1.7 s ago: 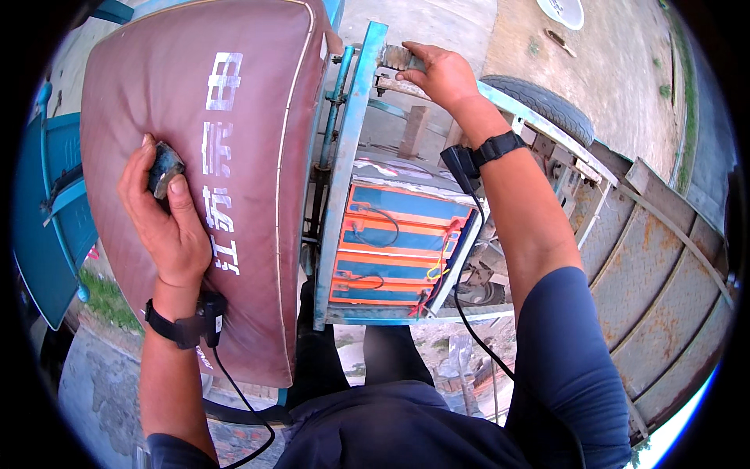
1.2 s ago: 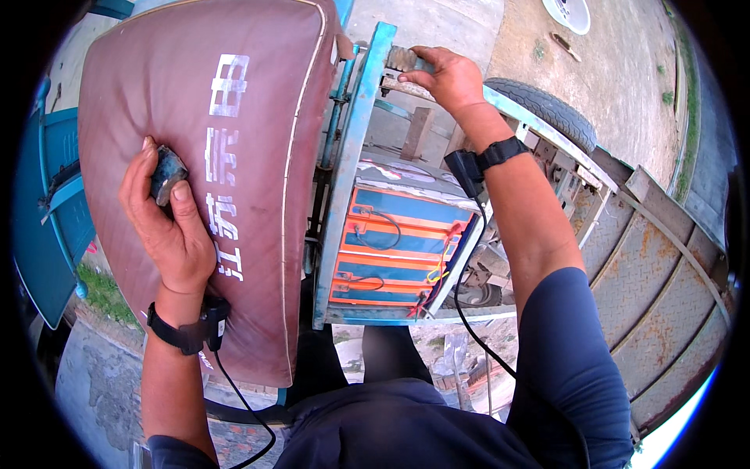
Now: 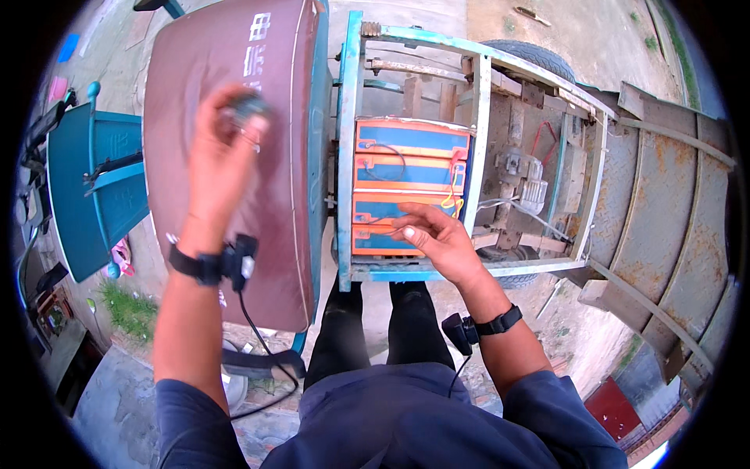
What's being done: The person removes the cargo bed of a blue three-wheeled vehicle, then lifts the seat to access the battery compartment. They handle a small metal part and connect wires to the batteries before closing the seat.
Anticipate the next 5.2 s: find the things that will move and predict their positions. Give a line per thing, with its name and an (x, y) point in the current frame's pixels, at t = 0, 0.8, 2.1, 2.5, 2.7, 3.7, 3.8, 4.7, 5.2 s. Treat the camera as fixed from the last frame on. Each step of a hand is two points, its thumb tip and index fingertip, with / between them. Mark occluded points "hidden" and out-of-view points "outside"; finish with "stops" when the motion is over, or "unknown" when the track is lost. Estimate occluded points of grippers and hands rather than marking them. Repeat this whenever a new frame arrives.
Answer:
ribbed dark rubber block: (247, 110) (409, 316) (362, 276) stops
left hand: (261, 129)/(245, 93) (409, 326)/(405, 295) (358, 279)/(361, 278) (361, 278)/(365, 278) (360, 276)/(364, 277) (355, 278)/(362, 276) (354, 279)/(362, 277) (366, 326)/(364, 304) (277, 232)/(252, 184)
right hand: (406, 231)/(402, 205) (417, 302)/(405, 295) (369, 279)/(373, 278) (370, 276)/(377, 273) (367, 272)/(372, 268) (367, 276)/(366, 266) (368, 276)/(366, 265) (449, 313)/(451, 305) (454, 316)/(453, 312)

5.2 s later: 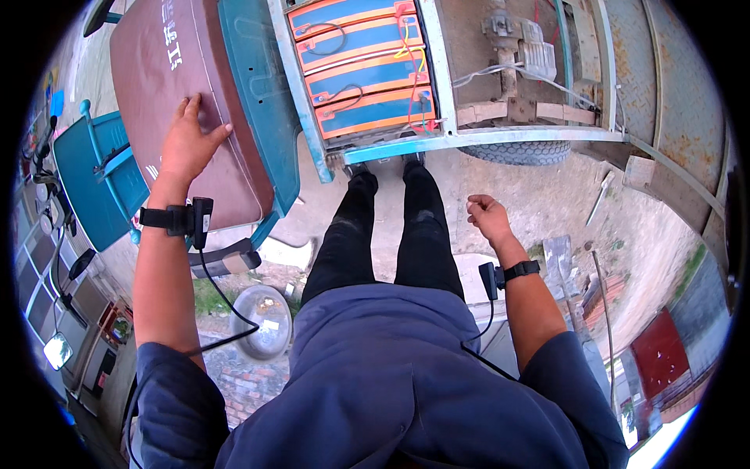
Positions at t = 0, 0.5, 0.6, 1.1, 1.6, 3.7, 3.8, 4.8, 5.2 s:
right hand: (469, 204)/(469, 202) (461, 190)/(459, 188) (459, 187)/(457, 185) (457, 178)/(457, 176) (447, 151)/(450, 140) (422, 103)/(431, 103) stops

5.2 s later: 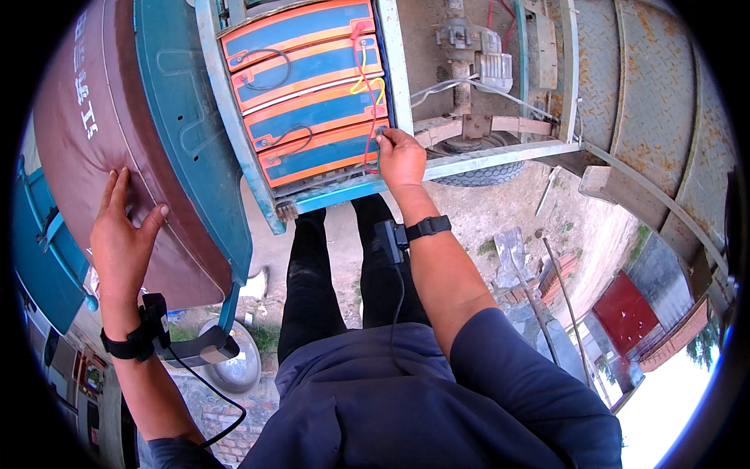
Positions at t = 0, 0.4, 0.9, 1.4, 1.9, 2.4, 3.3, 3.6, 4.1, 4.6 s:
left hand: (154, 210)/(125, 167) (155, 210)/(125, 169) (154, 210)/(124, 168) (151, 207)/(123, 166) (147, 209)/(120, 167) (146, 209)/(120, 169) (147, 203)/(120, 163) (152, 196)/(123, 158) (188, 258)/(147, 227) (312, 353)/(296, 337)
right hand: (380, 137)/(385, 133) (379, 135)/(386, 135) (375, 135)/(385, 134) (370, 133)/(383, 133) (368, 135)/(381, 140) (369, 134)/(380, 139) (369, 137)/(378, 140) (416, 173)/(416, 176) (450, 262)/(452, 260) (465, 265)/(464, 259)

